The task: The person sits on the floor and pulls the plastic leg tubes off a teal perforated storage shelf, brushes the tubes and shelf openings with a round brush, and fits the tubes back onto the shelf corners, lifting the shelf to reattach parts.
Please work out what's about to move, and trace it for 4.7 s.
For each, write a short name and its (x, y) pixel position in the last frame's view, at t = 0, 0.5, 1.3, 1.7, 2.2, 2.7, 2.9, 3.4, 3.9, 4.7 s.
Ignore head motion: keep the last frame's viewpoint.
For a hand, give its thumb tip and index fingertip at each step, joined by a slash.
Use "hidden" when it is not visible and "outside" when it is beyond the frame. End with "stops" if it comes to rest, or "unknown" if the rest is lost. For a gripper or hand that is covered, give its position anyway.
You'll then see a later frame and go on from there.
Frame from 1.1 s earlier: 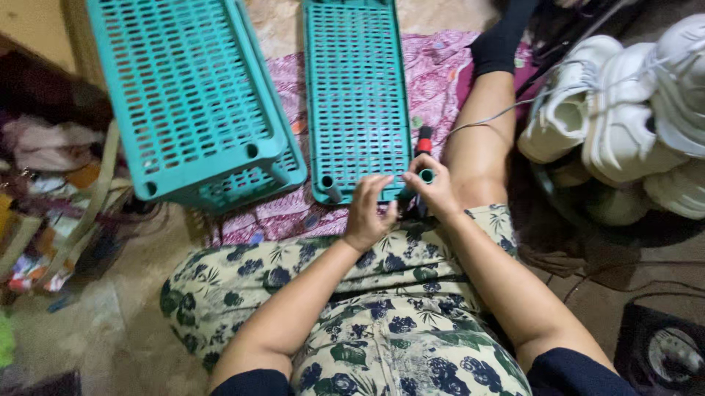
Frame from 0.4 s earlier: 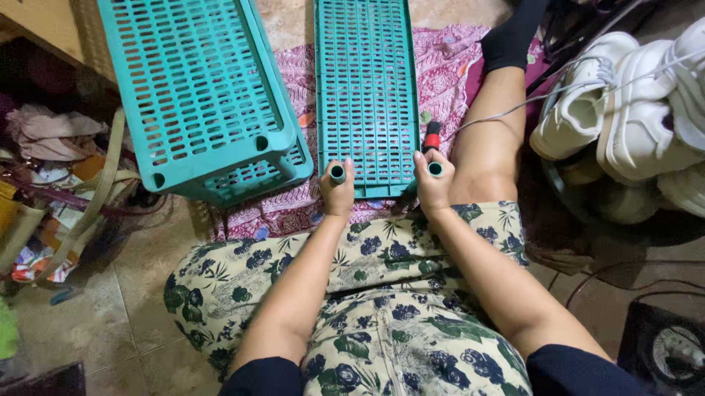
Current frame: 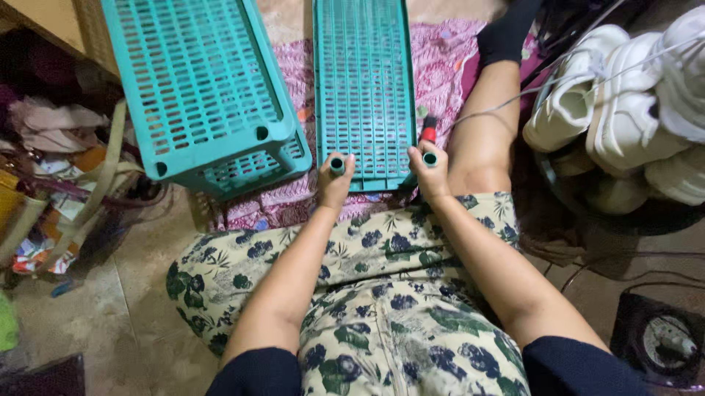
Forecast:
teal perforated shelf with upright leg tubes: (365, 86) (365, 87) (380, 70) outside outside (419, 12) stops
two-tier teal perforated rack: (202, 72) (202, 72) (202, 72) (202, 72) (202, 72) (202, 72) (202, 72) (193, 27) (295, 35) (312, 49)
left hand: (353, 155)/(346, 163) (354, 174)/(324, 155) (341, 152)/(329, 138) (370, 95)/(356, 73) (401, 87)/(382, 70) (357, 112)/(348, 86) (266, 131)/(250, 102) (214, 185)/(154, 181) (294, 156)/(275, 148) (310, 178)/(296, 164)
right hand: (407, 147)/(417, 160) (405, 152)/(411, 155) (445, 122)/(451, 130) (483, 56)/(486, 67) (479, 18)/(486, 26) (380, 87)/(397, 69) (293, 108)/(293, 99) (271, 88)/(269, 84) (368, 84)/(365, 77) (264, 175)/(275, 166)

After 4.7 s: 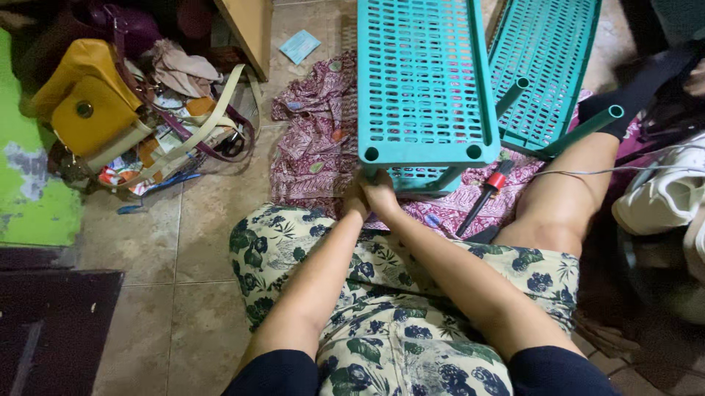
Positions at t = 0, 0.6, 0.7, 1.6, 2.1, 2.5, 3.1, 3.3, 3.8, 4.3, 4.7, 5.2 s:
two-tier teal perforated rack: (423, 68) (427, 77) (428, 77) (424, 73) (419, 70) (418, 74) (412, 70) (414, 67) (416, 60) (382, 50) (369, 33) (392, 25)
left hand: (383, 183)/(373, 167) (385, 180)/(384, 160) (383, 178)/(383, 162) (436, 185)/(438, 180) (439, 200)/(441, 170) (438, 188)/(443, 165) (434, 183)/(438, 164) (422, 185)/(424, 169) (353, 171)/(347, 171) (381, 167)/(379, 170) (381, 153)/(378, 146) (364, 136)/(357, 124)
right hand: (350, 166)/(360, 162) (351, 164)/(356, 160) (352, 158)/(357, 154) (444, 156)/(464, 149) (443, 149)/(457, 138) (448, 146)/(455, 148) (436, 155)/(440, 153) (432, 157)/(435, 153) (430, 177)/(453, 148) (422, 155)/(424, 150) (421, 145)/(424, 134) (436, 109)/(444, 89)

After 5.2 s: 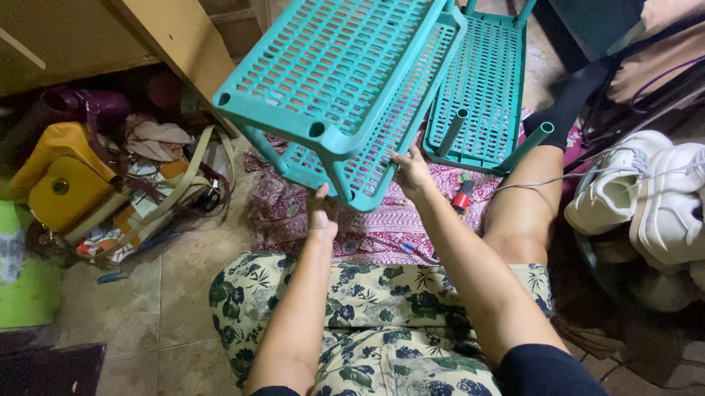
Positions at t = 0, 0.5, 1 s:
left hand: (326, 178)/(319, 167) (356, 178)/(366, 169) (321, 175)/(325, 167)
right hand: (387, 146)/(392, 128) (364, 151)/(378, 135) (364, 152)/(366, 141)

